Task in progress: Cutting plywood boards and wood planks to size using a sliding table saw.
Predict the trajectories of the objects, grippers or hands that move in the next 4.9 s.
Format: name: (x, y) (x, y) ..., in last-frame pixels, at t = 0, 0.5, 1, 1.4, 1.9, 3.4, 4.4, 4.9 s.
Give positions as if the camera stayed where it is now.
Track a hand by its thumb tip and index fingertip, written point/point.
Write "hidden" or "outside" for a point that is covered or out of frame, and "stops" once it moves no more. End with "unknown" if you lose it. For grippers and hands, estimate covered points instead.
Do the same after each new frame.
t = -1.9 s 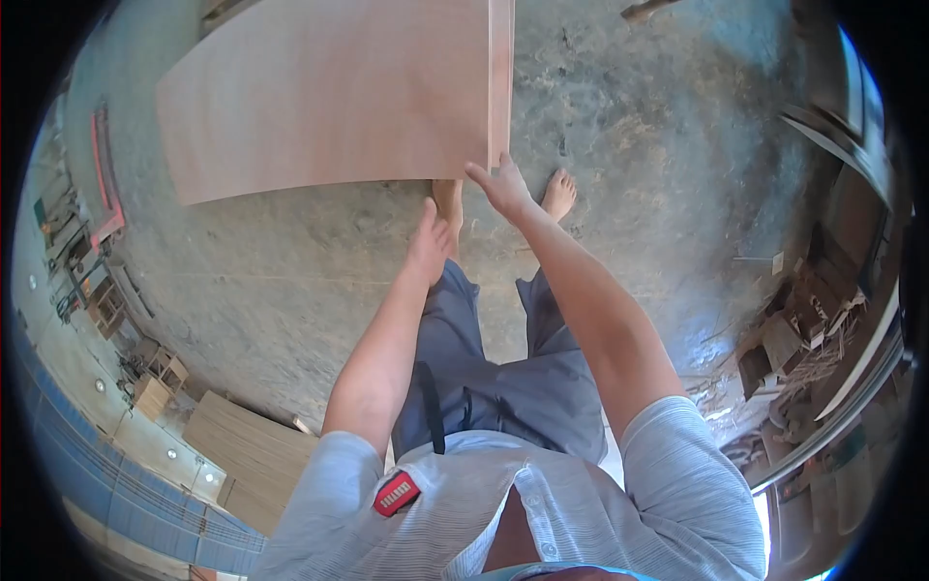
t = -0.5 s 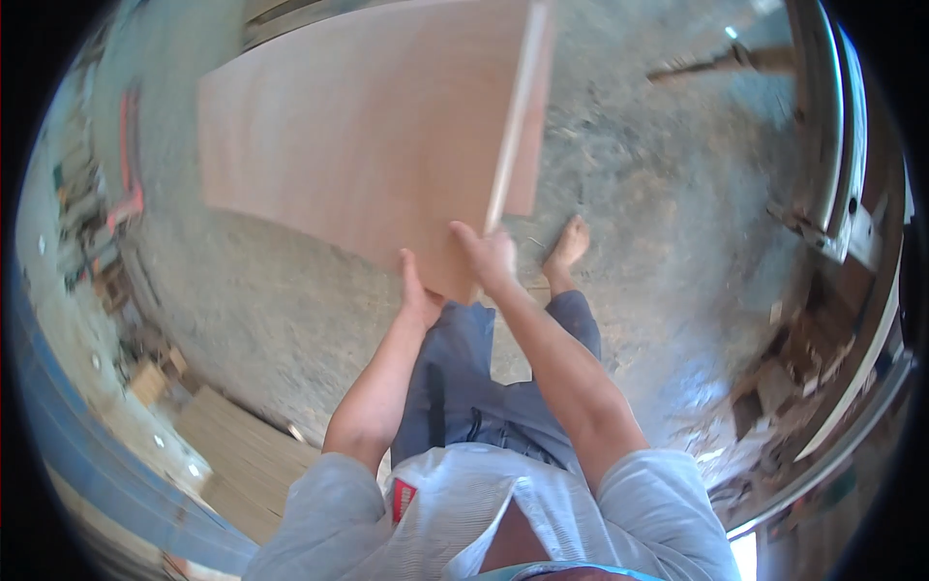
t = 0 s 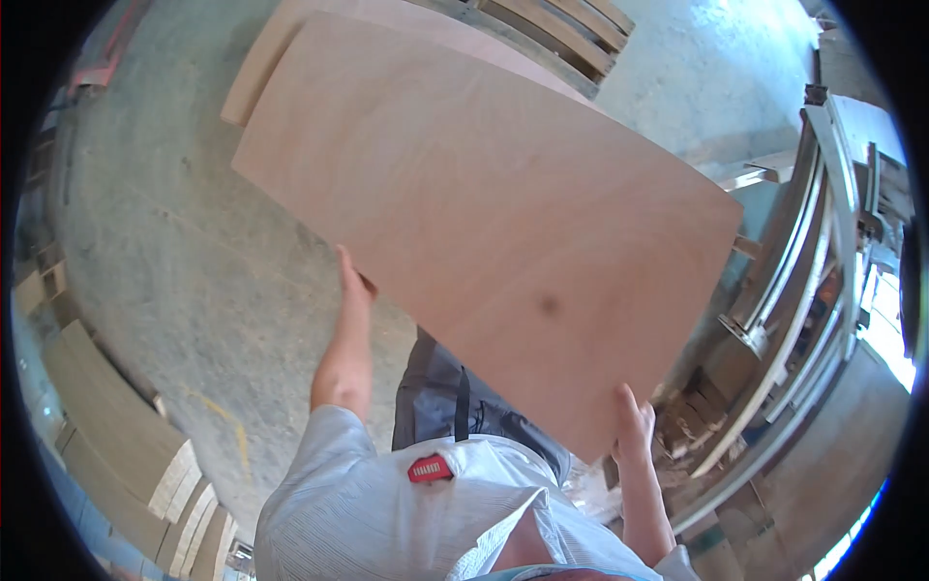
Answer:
large plywood board: (486, 218) (568, 258) (650, 314) (687, 342) (739, 402) (770, 420) (790, 394) (804, 393)
left hand: (336, 244)/(361, 238) (314, 248)/(339, 242) (350, 285)/(373, 284) (357, 317)/(380, 300) (526, 415)/(540, 382) (665, 477)/(664, 447) (712, 468)/(698, 444) (760, 440)/(753, 417)
right hand: (626, 385)/(622, 374) (692, 453)/(682, 445) (719, 462)/(711, 451) (718, 462)/(709, 448) (749, 464)/(737, 458) (786, 446)/(774, 447) (806, 412)/(797, 409) (805, 421)/(797, 417)

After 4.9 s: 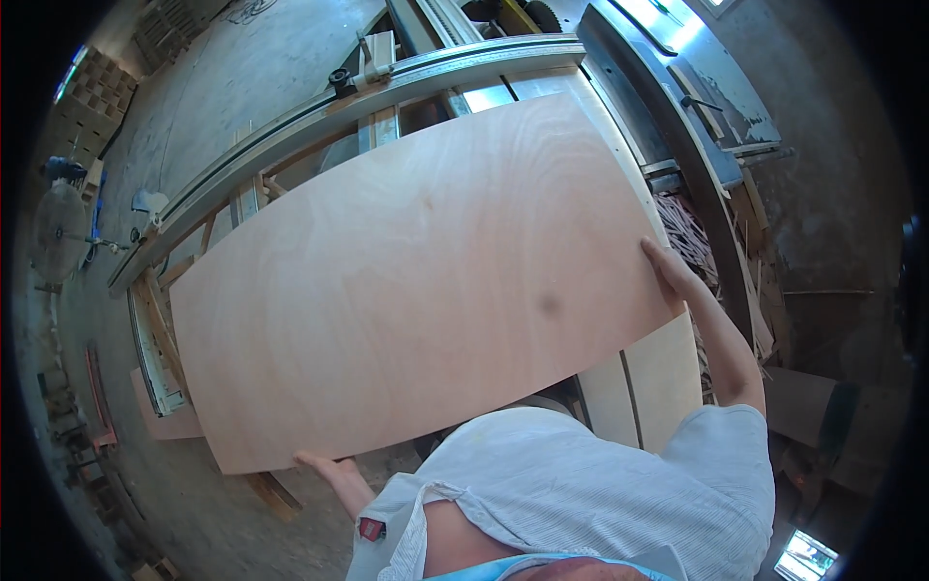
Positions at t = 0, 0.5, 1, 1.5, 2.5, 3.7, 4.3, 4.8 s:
large plywood board: (421, 283) (463, 238) (448, 199) (389, 230) (394, 205) (439, 214) (413, 226) (360, 234)
left hand: (291, 457)/(306, 430) (326, 399)/(337, 376) (321, 354)/(338, 338) (240, 367)/(217, 380) (216, 353)/(208, 356) (343, 71)/(339, 76) (288, 179)/(277, 177) (212, 295)/(221, 307)
right hand: (645, 240)/(636, 252) (676, 216)/(677, 231) (657, 170)/(661, 191) (670, 164)/(673, 185) (673, 169)/(673, 190) (672, 171)/(675, 183) (672, 160)/(682, 173) (413, 31)/(411, 32)

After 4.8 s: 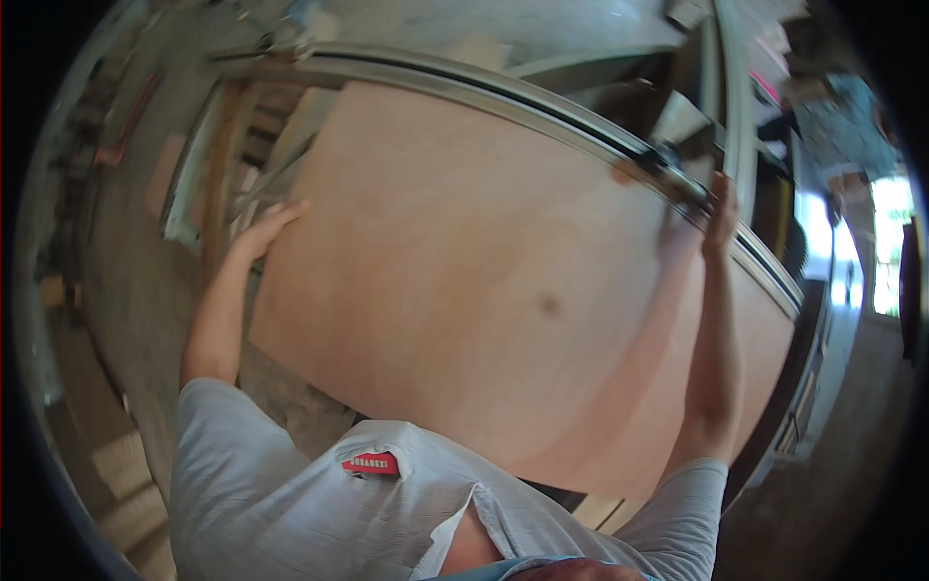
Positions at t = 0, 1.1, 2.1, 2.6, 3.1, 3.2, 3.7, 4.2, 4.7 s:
large plywood board: (501, 283) (409, 251) (429, 250) (522, 299) (587, 333) (589, 334) (565, 305) (513, 307) (551, 304)
metal flip stop with black knob: (675, 174) (366, 36) (324, 66) stops
left hand: (305, 203)/(304, 209) (323, 206)/(342, 211) (321, 204)/(338, 207) (312, 207)/(303, 212) (296, 225)/(299, 231) (294, 223)/(293, 229) (299, 233)/(292, 238) (307, 224)/(313, 229) (287, 221)/(300, 227)
right hand: (728, 182)/(720, 171) (358, 41)/(398, 14) (312, 208)/(298, 184) (655, 380)/(672, 369) (724, 463)/(716, 467) (723, 462)/(712, 467) (724, 463)/(713, 464) (733, 464)/(716, 458) (727, 456)/(709, 454)

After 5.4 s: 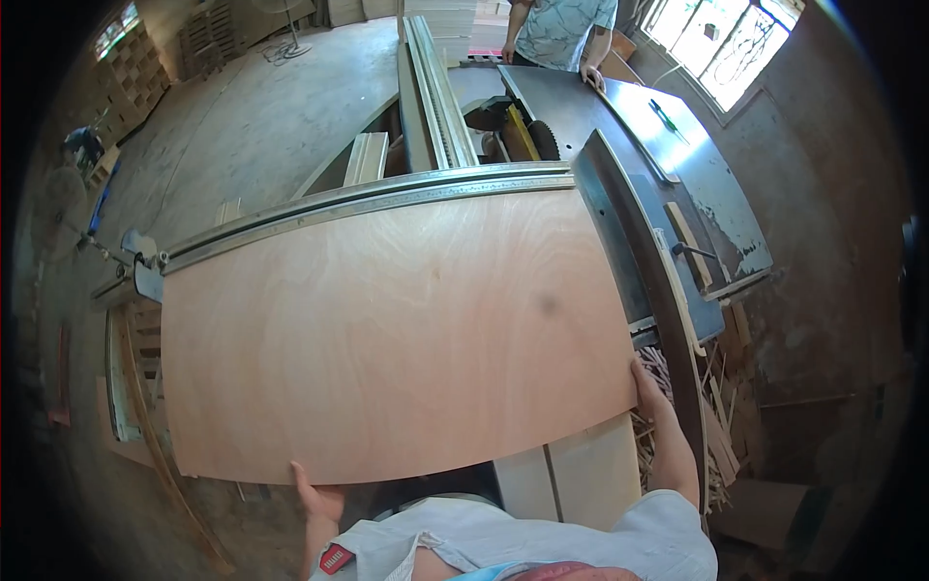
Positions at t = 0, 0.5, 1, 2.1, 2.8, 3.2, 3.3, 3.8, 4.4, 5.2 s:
large plywood board: (399, 341) (399, 347) (386, 342) (406, 362) (463, 318) (492, 329) (501, 334) (416, 354) (401, 362) (414, 325)
left hand: (293, 464)/(319, 449) (283, 458)/(296, 432) (292, 448)/(315, 439) (338, 446)/(337, 417) (336, 420)/(340, 391) (341, 413)/(354, 401) (352, 418)/(363, 407) (343, 449)/(347, 420) (353, 467)/(357, 439) (339, 473)/(347, 446)
right hand: (635, 360)/(625, 370) (633, 361)/(617, 367) (638, 353)/(632, 359) (540, 407)/(534, 402) outside outside outside outside (636, 575)/(638, 576) (698, 278)/(704, 272)

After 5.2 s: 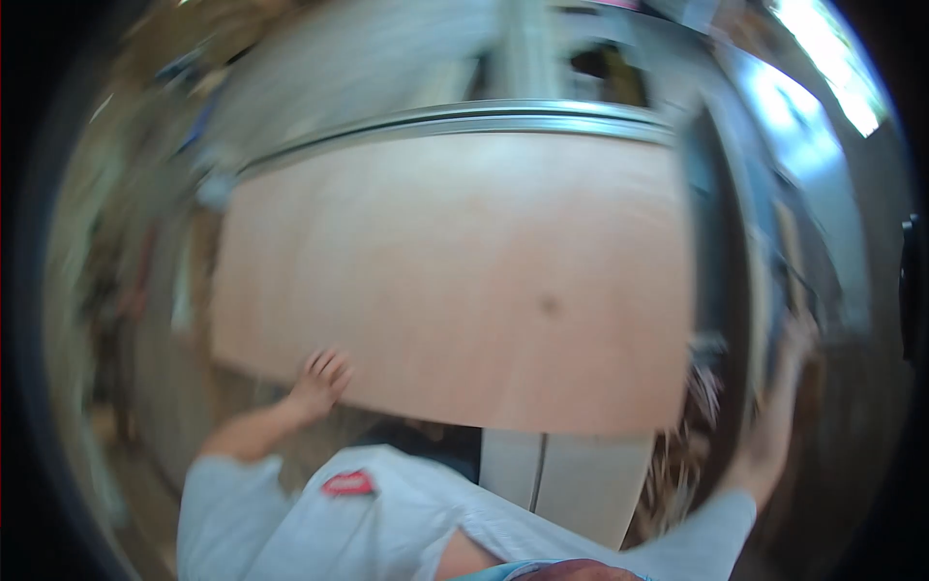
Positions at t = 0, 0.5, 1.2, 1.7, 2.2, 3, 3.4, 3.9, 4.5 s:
large plywood board: (457, 269) (431, 281) (400, 271) (356, 268) (294, 297) (300, 294) (298, 292) (335, 302) (349, 285)
wooden block: (793, 269) (795, 308) (791, 372) (505, 486) (348, 489) (331, 452) (326, 452) (348, 461) (356, 456)
left hand: (337, 394)/(350, 371) (337, 387)/(351, 365) (345, 389)/(355, 367) (344, 391)/(355, 370) (289, 372)/(292, 358) (290, 369)/(291, 351) (292, 371)/(290, 351) (290, 371)/(290, 351) (287, 377)/(288, 354)

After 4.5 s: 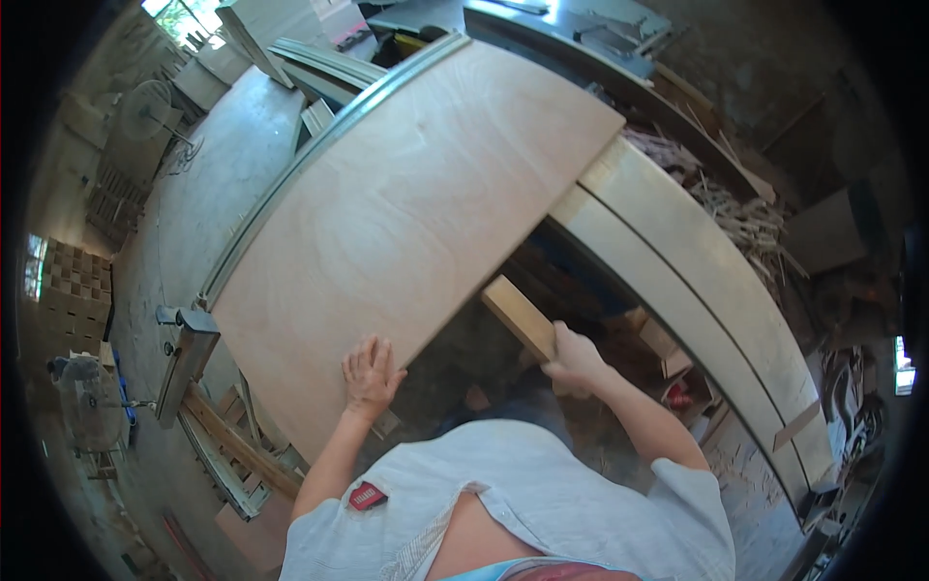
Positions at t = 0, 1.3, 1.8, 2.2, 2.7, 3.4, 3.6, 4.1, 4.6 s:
large plywood board: (392, 225) (400, 200) (431, 179) (471, 131) (482, 122) (469, 118) (467, 121) (445, 152) (437, 172)
wooden block: (523, 320) (633, 243) (667, 221) (664, 91) (608, 42) (591, 39) stops
left hand: (402, 374)/(387, 342) (438, 350)/(426, 310) (437, 339)/(424, 296) (525, 161)/(511, 136) (523, 151)/(508, 132) (526, 149)/(511, 128) (526, 150)/(512, 129) (525, 151)/(511, 134) (426, 324)/(447, 315)
right hand: (547, 362)/(556, 337) (653, 285)/(660, 261) (681, 255)/(687, 236) (667, 101)/(669, 97) (625, 49)/(626, 40) (622, 56)/(623, 53) (614, 52)/(614, 53) (616, 125)/(615, 125) (608, 123)/(598, 134)

